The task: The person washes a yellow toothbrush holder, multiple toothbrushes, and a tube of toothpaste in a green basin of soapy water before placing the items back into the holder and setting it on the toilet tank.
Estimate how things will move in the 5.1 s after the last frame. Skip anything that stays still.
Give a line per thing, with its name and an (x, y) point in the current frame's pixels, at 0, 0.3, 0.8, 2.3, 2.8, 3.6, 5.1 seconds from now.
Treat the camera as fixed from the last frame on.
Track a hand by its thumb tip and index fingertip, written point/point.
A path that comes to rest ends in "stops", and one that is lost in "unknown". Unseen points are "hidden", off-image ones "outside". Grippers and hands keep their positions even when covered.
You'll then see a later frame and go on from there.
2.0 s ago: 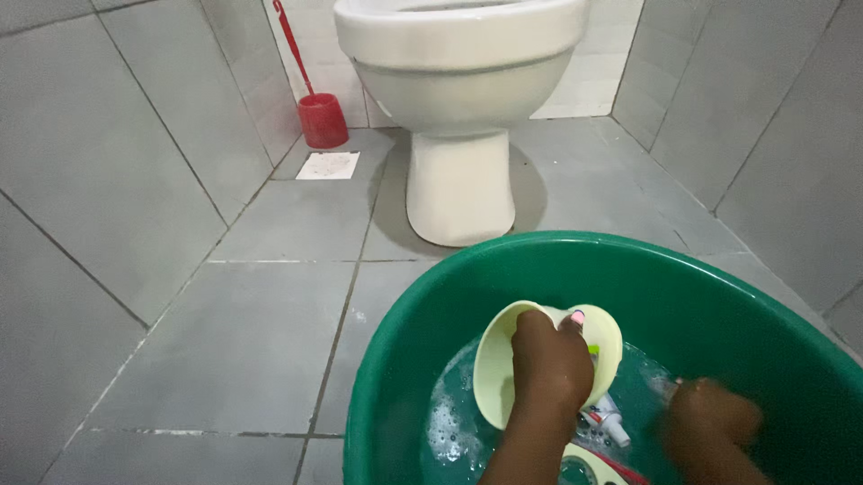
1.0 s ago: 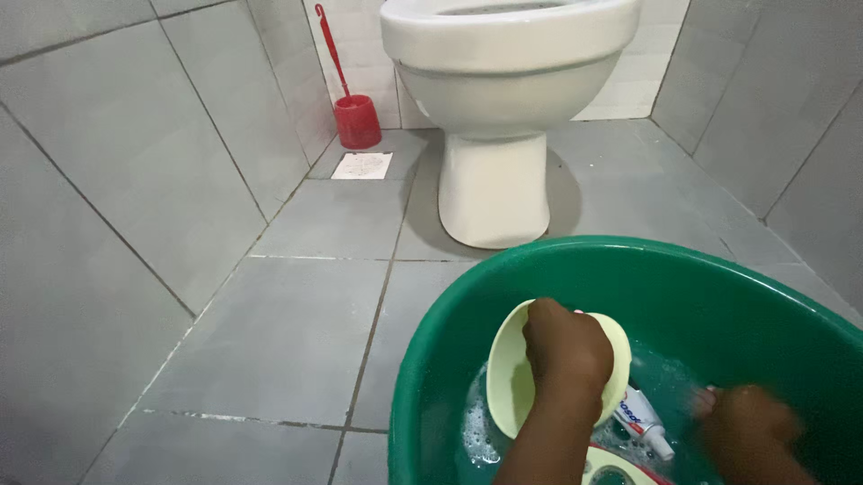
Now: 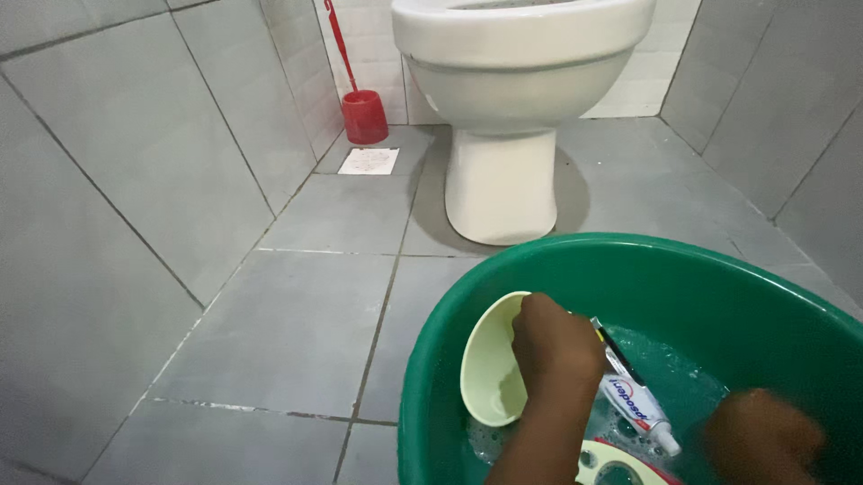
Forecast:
pale yellow toothbrush holder cup: (519, 358) (524, 365) (592, 342) (587, 358) (617, 333) (681, 354) (601, 329)
green plastic basin: (641, 384) (641, 384) (641, 384) (641, 384) (641, 384) (612, 374) (697, 433)
left hand: (565, 318)/(559, 321) (558, 322)/(548, 323) (542, 294)/(550, 297) (558, 313)/(566, 313) (537, 318)/(516, 300) (472, 307)/(467, 288) (543, 288)/(485, 260)
right hand: (702, 412)/(719, 419) (657, 324)/(643, 315) (583, 208)/(567, 253) (574, 361)/(558, 322) (659, 322)/(661, 330) (636, 317)/(644, 315) (655, 319)/(638, 324)

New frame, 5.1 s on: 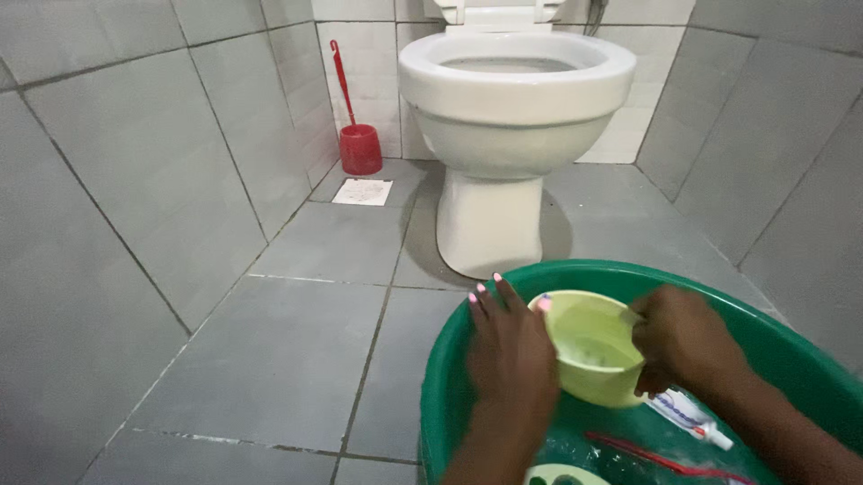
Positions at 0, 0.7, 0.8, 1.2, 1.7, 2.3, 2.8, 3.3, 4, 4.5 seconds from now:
pale yellow toothbrush holder cup: (593, 345) (630, 336) (643, 327) (624, 331) (599, 380) (601, 422) (542, 416) outside stops
pale yellow oval lid with holes: (564, 477) (564, 477) (564, 477) (564, 477) (564, 477) (564, 477) (564, 477) outside (503, 445) (520, 474)
left hand: (540, 302)/(487, 275) (613, 361)/(574, 327) (628, 365)/(579, 318) (596, 351)/(587, 343) (566, 402)/(568, 410) (555, 451)/(565, 466) (513, 468)/(521, 467) (494, 445)/(493, 444) (522, 461)/(488, 461) (501, 449)/(495, 460)
right hand: (644, 334)/(628, 339) (686, 370)/(684, 334) (661, 397)/(645, 338) (607, 369)/(592, 370) (706, 409)/(689, 402) outside outside outside/(551, 467) (539, 466)/(528, 425) (626, 442)/(639, 441)

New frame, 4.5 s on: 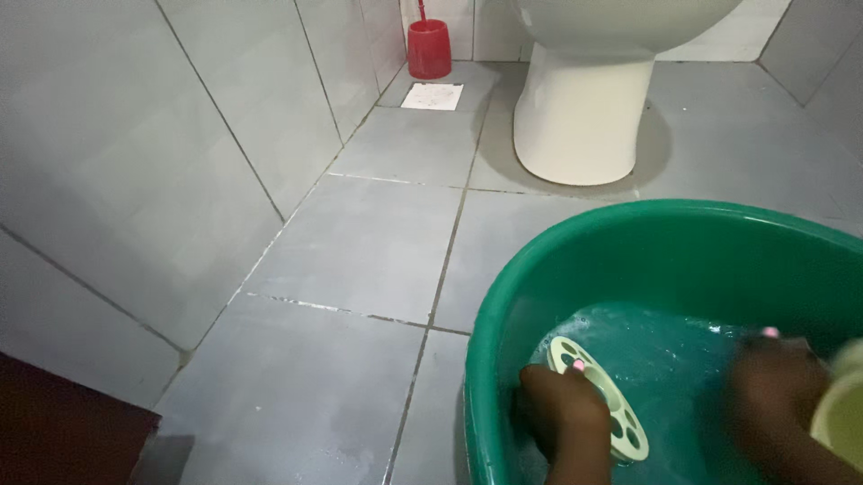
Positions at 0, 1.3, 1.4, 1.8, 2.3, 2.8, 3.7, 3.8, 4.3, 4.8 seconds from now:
pale yellow oval lid with holes: (599, 397) (601, 383) (608, 394) (616, 393) (604, 361) (663, 358) (770, 350) stops
blue toothbrush: outside outside outside outside outside outside outside outside outside (675, 416)
left hand: (568, 370)/(559, 380) (562, 359)/(560, 348) (563, 360)/(559, 349) (587, 369)/(580, 354) (573, 365)/(564, 392) (570, 365)/(596, 378) outside outside/(786, 474) (676, 351)/(658, 350) (600, 351)/(581, 346)
right hand: (700, 369)/(713, 369) (640, 319)/(637, 327) (621, 308)/(604, 323) (679, 333)/(672, 327) (674, 300)/(647, 316) (660, 346)/(699, 331) (738, 348)/(740, 328) (775, 342)/(775, 331) outside (676, 432)/(674, 417)

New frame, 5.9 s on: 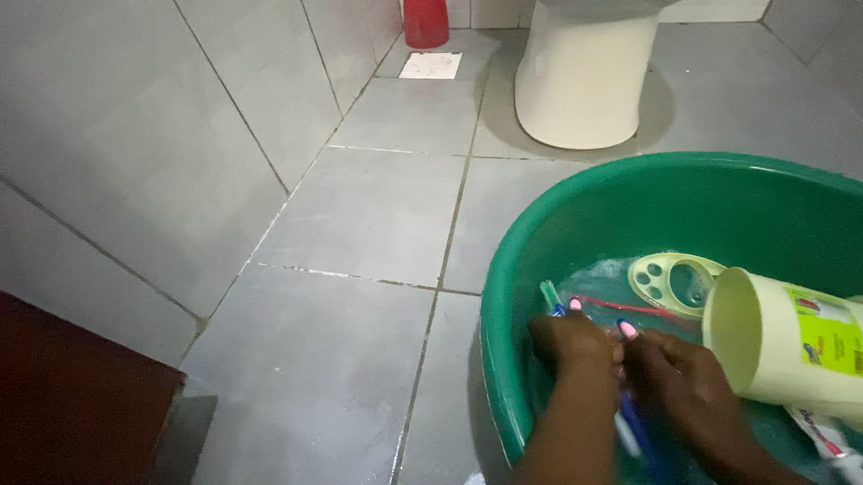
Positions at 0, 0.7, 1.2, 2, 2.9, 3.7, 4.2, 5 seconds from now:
pale yellow toothbrush holder cup: (789, 339) (789, 339) (789, 339) (789, 339) (789, 339) (768, 347) (726, 314) (640, 305)
red toothbrush: (631, 309) (631, 309) (631, 309) (631, 309) (659, 338) (657, 352) (611, 330) (587, 337)
blue toothbrush: (623, 401) (609, 432) (611, 442) (620, 441) (628, 427) (689, 445) (714, 467) (714, 467)
green toothbrush: (591, 361) (560, 321) (570, 328) (605, 445) (584, 325) (593, 429) (607, 438) (641, 458)
left hand: (596, 333)/(578, 339) (588, 313)/(570, 333) (609, 357)/(567, 352) (589, 392)/(551, 352) (589, 332)/(572, 331) (571, 350)/(565, 340) (557, 344)/(540, 338) (608, 275)/(543, 276)
right hand: (635, 337)/(625, 353) (587, 359)/(588, 310) (637, 280)/(617, 301) (593, 295)/(587, 298) (618, 390)/(588, 334) (717, 352)/(775, 265) (678, 345)/(718, 262) (680, 300)/(672, 285)

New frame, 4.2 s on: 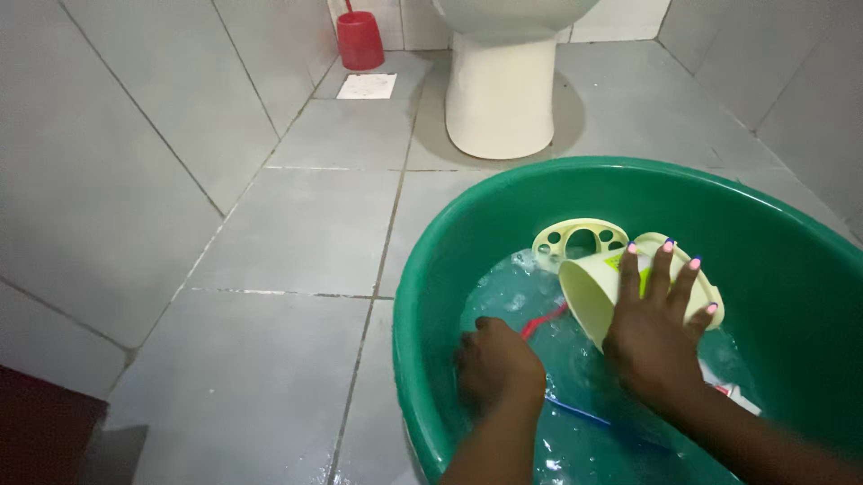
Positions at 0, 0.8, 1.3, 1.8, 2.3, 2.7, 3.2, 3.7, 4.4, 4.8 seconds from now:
pale yellow toothbrush holder cup: (636, 294) (562, 295) (590, 271) (561, 241) (578, 235) (631, 275) (660, 287) (725, 360) stops
toothpaste tube: (728, 392) (728, 392) (728, 392) (632, 314) (599, 326) (647, 338) (555, 325) (604, 290) (559, 307) (582, 309)
red toothbrush: (539, 322) (518, 332) (504, 338) (504, 338) (504, 338) (504, 338) (504, 338) (525, 329) (547, 318) (579, 365)
green toothbrush: (544, 422) (560, 433) (560, 433) (560, 433) (560, 433) (560, 433) hidden hidden hidden hidden
left hand: (506, 344)/(490, 341) (540, 273)/(486, 281) (544, 244)/(499, 257) (531, 229)/(479, 253) (562, 238)/(487, 252) (611, 284)/(574, 246) (610, 291)/(595, 292) (549, 304)/(538, 307) (596, 336)/(578, 347) (601, 314)/(580, 335)
right hand: (611, 328)/(633, 249) (604, 287)/(597, 274) (617, 345)/(605, 325) (648, 335)/(652, 297) (588, 353)/(586, 302) (585, 364)/(595, 319) (567, 382)/(559, 339) (573, 367)/(583, 334) (586, 357)/(589, 338) (593, 353)/(591, 353)

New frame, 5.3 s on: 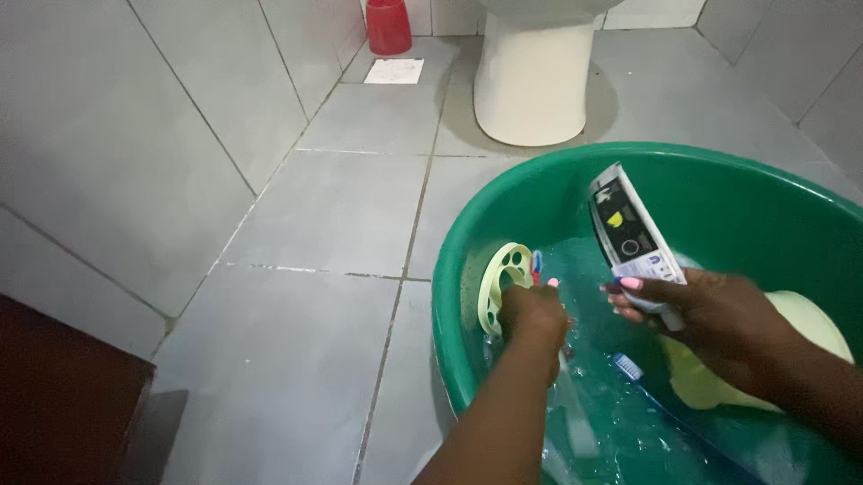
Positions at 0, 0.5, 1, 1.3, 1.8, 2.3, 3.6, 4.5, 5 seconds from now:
pale yellow oval lid with holes: (503, 286) (503, 286) (503, 286) (503, 286) (503, 286) (503, 286) (503, 286) (519, 313) (492, 350)
toothpaste tube: (636, 245) (621, 318) (609, 355) (616, 366) (708, 354) (621, 346) (547, 259) (596, 251) (583, 258)
red toothbrush: (545, 307) (551, 306) (555, 302) (547, 305) (570, 322) (578, 330) hidden (555, 262) (543, 264)
blue toothbrush: (674, 418) (674, 418) (674, 418) (674, 418) (674, 418) (623, 444) (567, 280) (522, 264) (508, 268)
green toothbrush: (572, 397) (573, 360) (567, 312) (561, 326) (582, 390) (590, 359) (559, 263) hidden hidden
left hand: (553, 289)/(544, 302) (581, 311)/(567, 317) (572, 319)/(559, 319) (564, 368)/(550, 336) (573, 353)/(558, 343) (585, 362)/(572, 357) (578, 284)/(565, 287) (593, 283)/(566, 280) (578, 293)/(555, 287)
right hand: (644, 314)/(624, 296) (654, 368)/(665, 352) (625, 429)/(638, 413) (648, 434)/(652, 427) (740, 400)/(756, 403) (578, 424)/(596, 441) (591, 326)/(586, 298) (569, 362)/(575, 336) (541, 372)/(537, 319)

